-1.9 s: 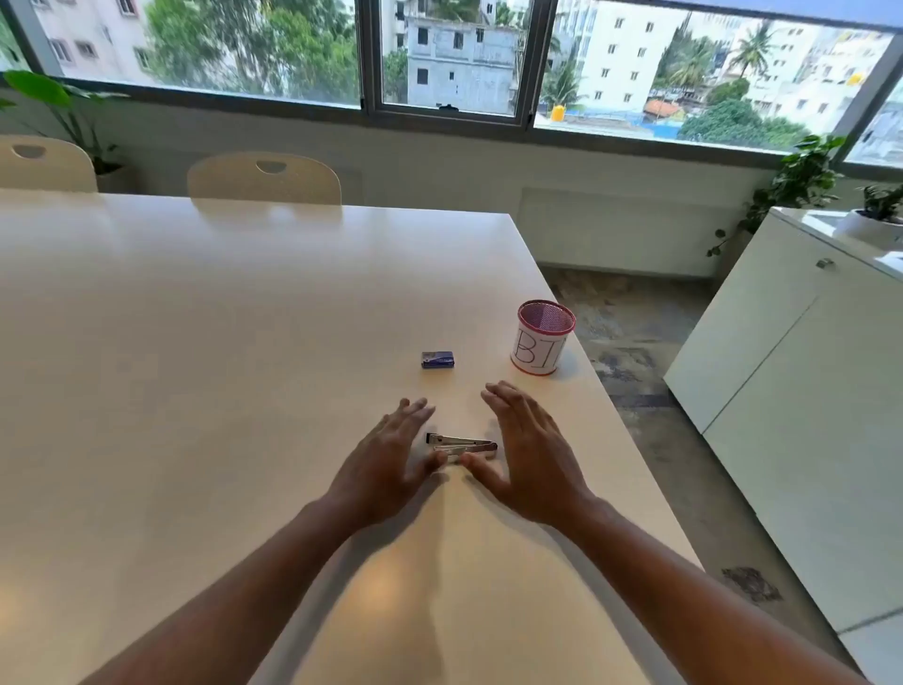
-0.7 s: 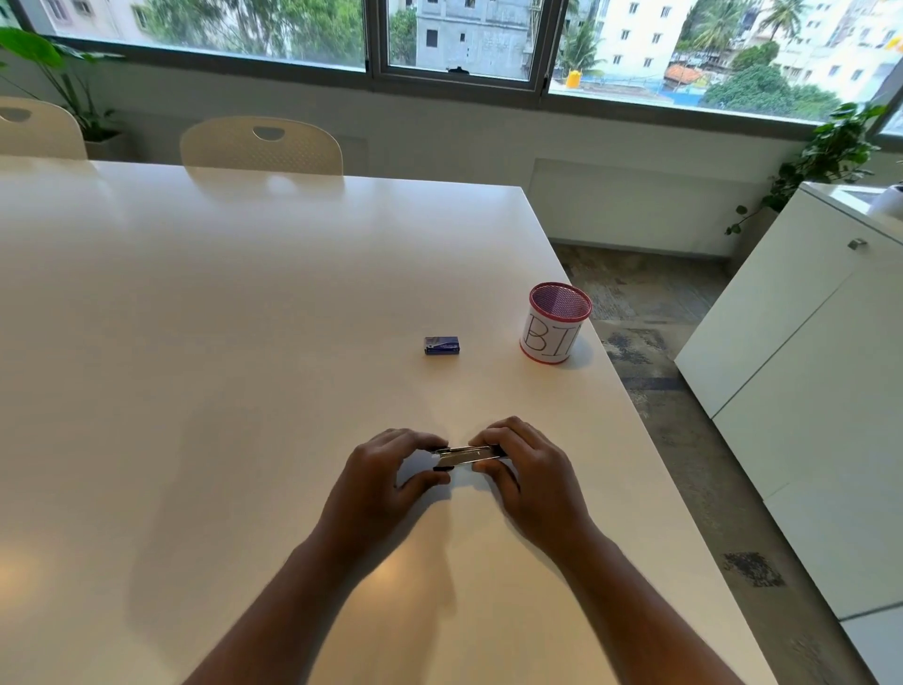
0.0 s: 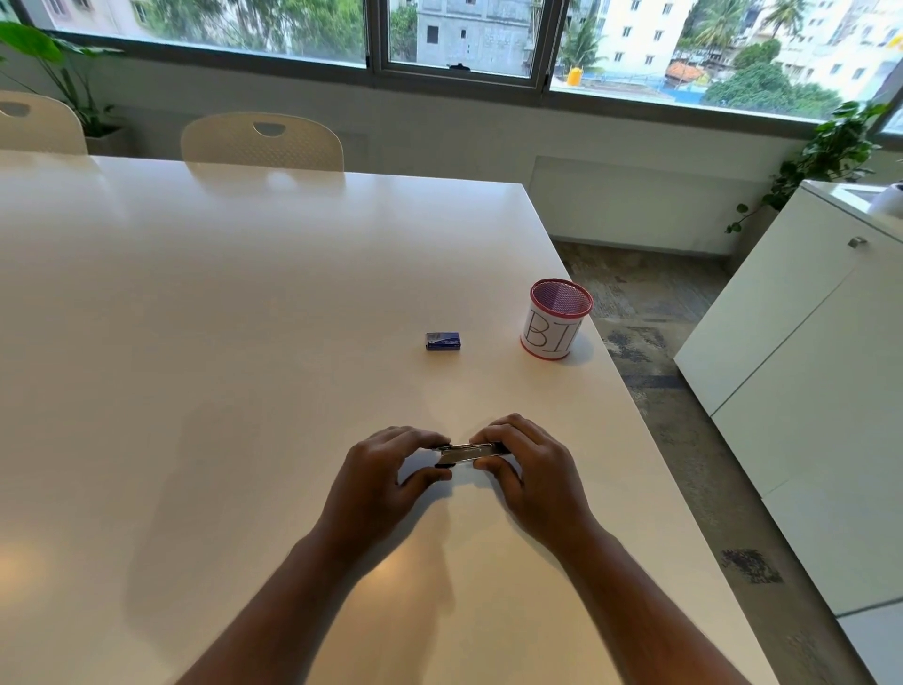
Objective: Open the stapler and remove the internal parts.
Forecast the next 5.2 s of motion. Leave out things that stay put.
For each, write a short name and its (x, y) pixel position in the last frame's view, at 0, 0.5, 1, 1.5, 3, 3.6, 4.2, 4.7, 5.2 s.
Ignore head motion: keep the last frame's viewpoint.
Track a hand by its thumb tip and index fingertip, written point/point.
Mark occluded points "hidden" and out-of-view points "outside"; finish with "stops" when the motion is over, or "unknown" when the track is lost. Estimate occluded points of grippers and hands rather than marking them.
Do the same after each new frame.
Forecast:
metal stapler with black ends: (468, 453) (469, 455) (464, 450) (481, 447) (468, 455) (469, 458) (469, 456) (473, 456) (494, 462)
left hand: (447, 466)/(445, 439) (450, 466)/(446, 439) (472, 468)/(457, 428) (493, 456)/(476, 422) (477, 466)/(468, 433) (468, 465)/(468, 447) (468, 465)/(469, 450) (466, 463)/(471, 452) (459, 455)/(464, 444)
right hand: (481, 450)/(476, 440) (482, 453)/(477, 442) (482, 449)/(464, 437) (490, 448)/(473, 441) (481, 466)/(476, 450) (484, 458)/(483, 449) (486, 459)/(484, 446) (492, 461)/(485, 446) (516, 452)/(510, 437)

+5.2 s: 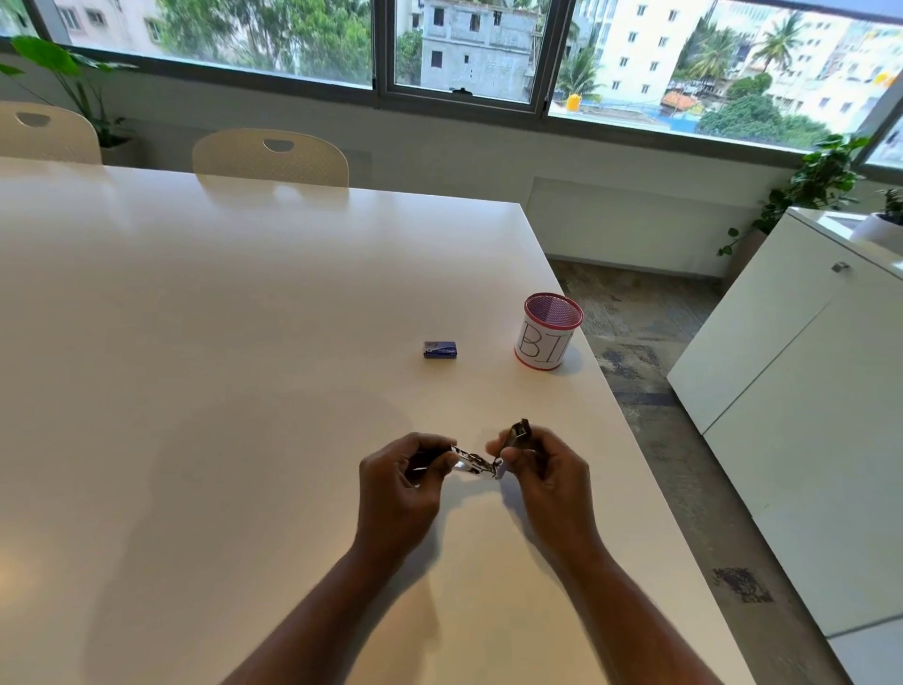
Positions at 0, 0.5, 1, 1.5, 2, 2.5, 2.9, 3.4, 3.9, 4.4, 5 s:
left hand: (454, 455)/(458, 444) (442, 455)/(448, 428) (430, 448)/(434, 423) (434, 453)/(437, 426) (443, 455)/(446, 438) (449, 460)/(448, 454) (442, 460)/(441, 456) (438, 461)/(439, 454) (441, 465)/(441, 459) (441, 463)/(440, 458) (430, 461)/(432, 459)
right hand: (508, 455)/(503, 440) (525, 443)/(531, 424) (526, 448)/(536, 421) (449, 450)/(463, 432) (458, 448)/(462, 447) (452, 456)/(464, 455) (450, 456)/(462, 455) (463, 459)/(469, 448) (460, 464)/(465, 465) (464, 458)/(475, 432) (494, 452)/(486, 428)

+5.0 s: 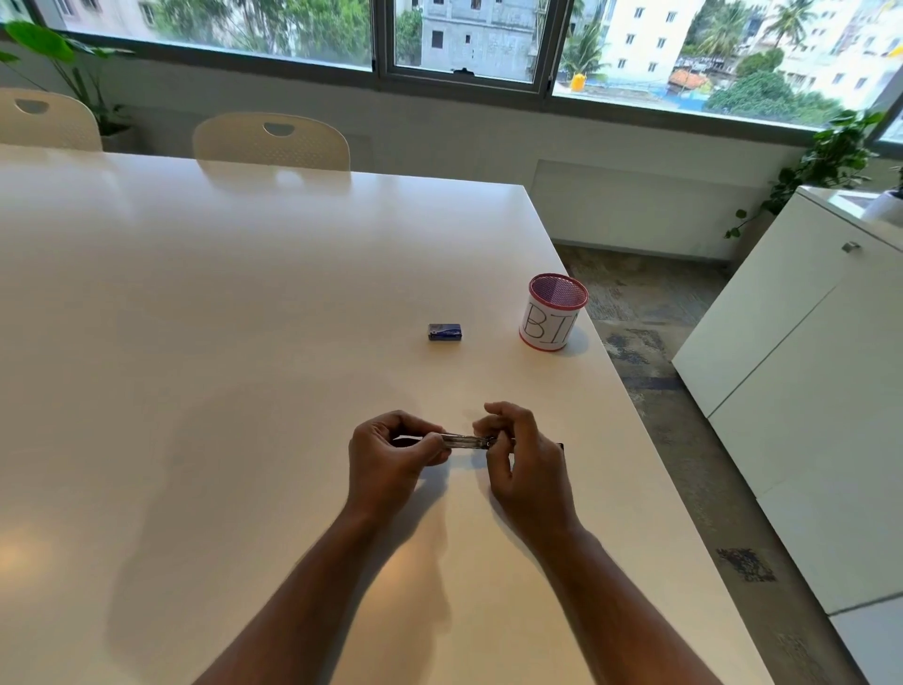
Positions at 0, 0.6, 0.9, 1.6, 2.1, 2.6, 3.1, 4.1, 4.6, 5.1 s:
metal stapler with black ends: (480, 442) (471, 440) (475, 439) (477, 445) (472, 442) (467, 438) (469, 436) (456, 421) (455, 414) (461, 419)
left hand: (436, 439)/(438, 436) (426, 436)/(427, 432) (436, 438)/(429, 433) (464, 449)/(443, 442) (432, 432)/(439, 425) (432, 440)/(438, 422) (429, 445)/(437, 424) (404, 432)/(421, 409) (378, 427)/(376, 388) (412, 425)/(417, 392)
right hand: (499, 429)/(491, 406) (488, 424)/(481, 432) (501, 420)/(482, 426) (498, 421)/(483, 427) (492, 419)/(481, 428) (474, 452)/(470, 429) (480, 451)/(476, 425) (477, 424)/(465, 401) (460, 416)/(454, 399) (465, 421)/(459, 408)

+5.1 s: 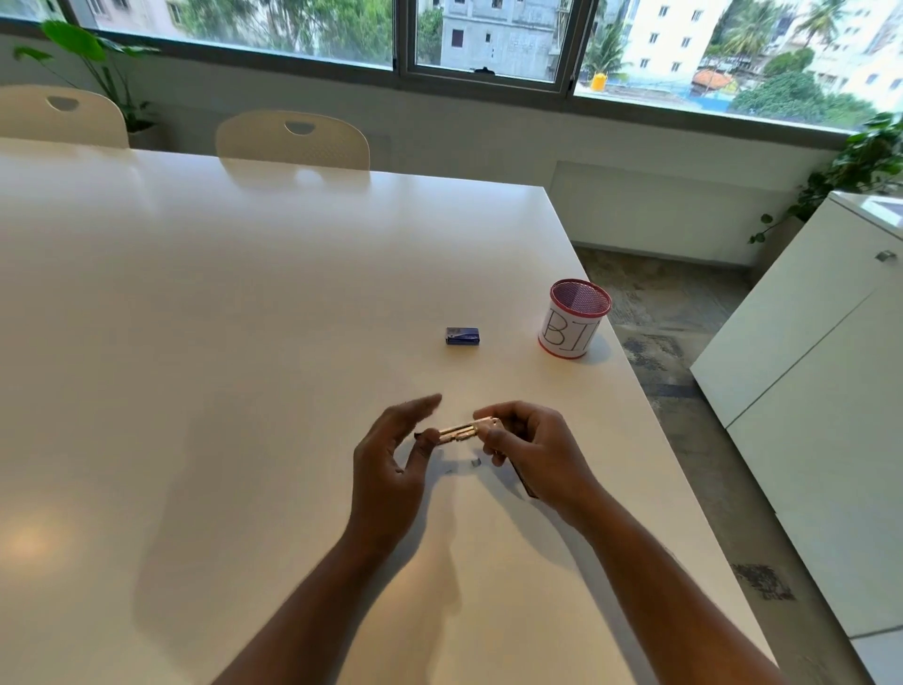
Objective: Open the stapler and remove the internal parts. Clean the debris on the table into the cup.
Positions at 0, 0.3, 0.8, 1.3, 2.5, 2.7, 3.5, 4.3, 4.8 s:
metal stapler with black ends: (480, 428) (486, 433) (490, 440) (489, 443) (346, 372) (337, 372) (349, 375) stops
small clump of staples: (476, 463) (476, 463) (476, 463) (476, 463) (476, 463) (476, 463) (476, 463) (474, 456) (513, 415)
left hand: (429, 432)/(435, 399) (436, 431)/(439, 413) (435, 440)/(437, 422) (435, 438)/(437, 422) (368, 470)/(314, 411) (368, 483)/(313, 412) (389, 460)/(370, 397) (400, 443)/(386, 390) (402, 445)/(386, 395)
right hand: (483, 429)/(477, 416) (494, 425)/(482, 420) (499, 445)/(483, 431) (491, 450)/(480, 437) (353, 377)/(350, 362) (345, 375)/(342, 360) (493, 449)/(490, 437) (479, 460)/(480, 459) (517, 419)/(517, 417)

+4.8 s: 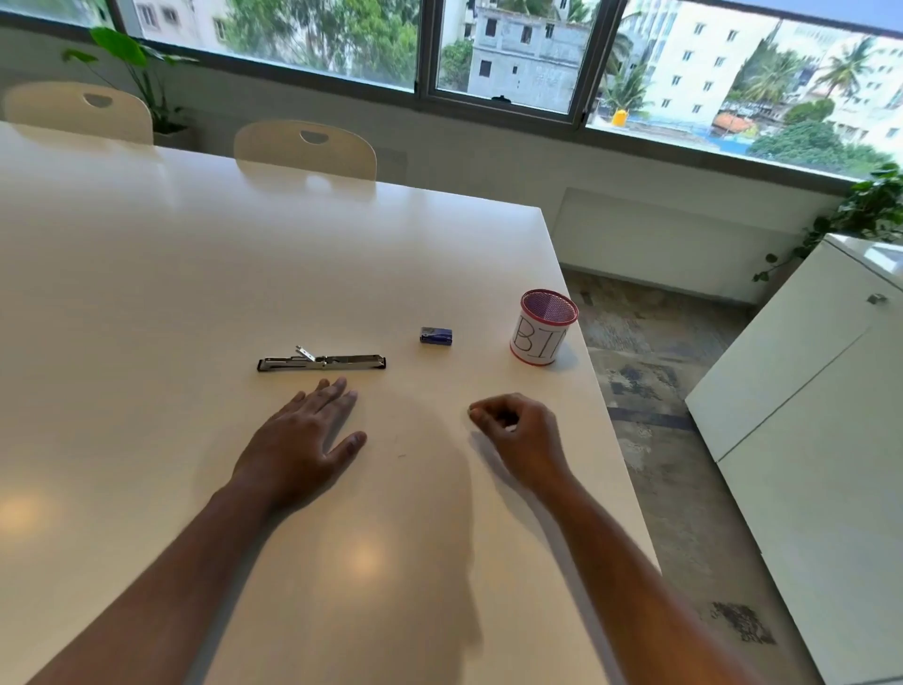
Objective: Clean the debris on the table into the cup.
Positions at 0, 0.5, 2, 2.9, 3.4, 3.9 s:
small clump of staples: (470, 411) (550, 328) hidden hidden hidden hidden
tiny loose staple: (401, 456) (401, 456) (394, 443) (404, 459) (401, 471) (399, 501)
left hand: (359, 429)/(352, 382) (354, 457)/(349, 408) (350, 458)/(343, 412) (347, 456)/(343, 414) (345, 455)/(343, 417) (342, 487)/(349, 439)
right hand: (472, 415)/(473, 413) (554, 327)/(558, 327) (405, 452)/(394, 439) (409, 470)/(405, 461) (405, 488)/(400, 475) (400, 523)/(396, 507)

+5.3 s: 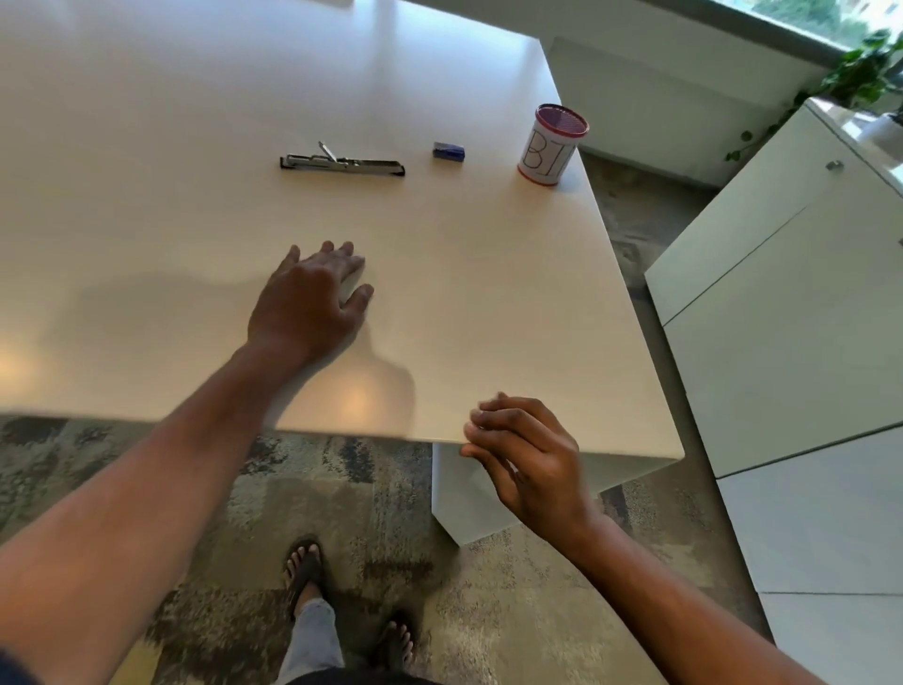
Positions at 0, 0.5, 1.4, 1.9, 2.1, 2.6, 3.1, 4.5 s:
tiny loose staple: (467, 431) (463, 444) (464, 326) (504, 235) (527, 190) (560, 105) hidden hidden
left hand: (364, 289)/(356, 255) (362, 287)/(353, 257) (380, 270)/(361, 226) (420, 229)/(409, 191) (419, 229)/(410, 191) (422, 223)/(412, 182) (422, 222)/(411, 182) (352, 208)/(339, 176)
right hand: (470, 436)/(475, 424) (470, 430)/(475, 432) (464, 327)/(469, 328) (508, 235)/(507, 245) (533, 194)/(531, 200) (556, 98)/(566, 106) (564, 104)/(562, 109) (411, 198)/(415, 185)

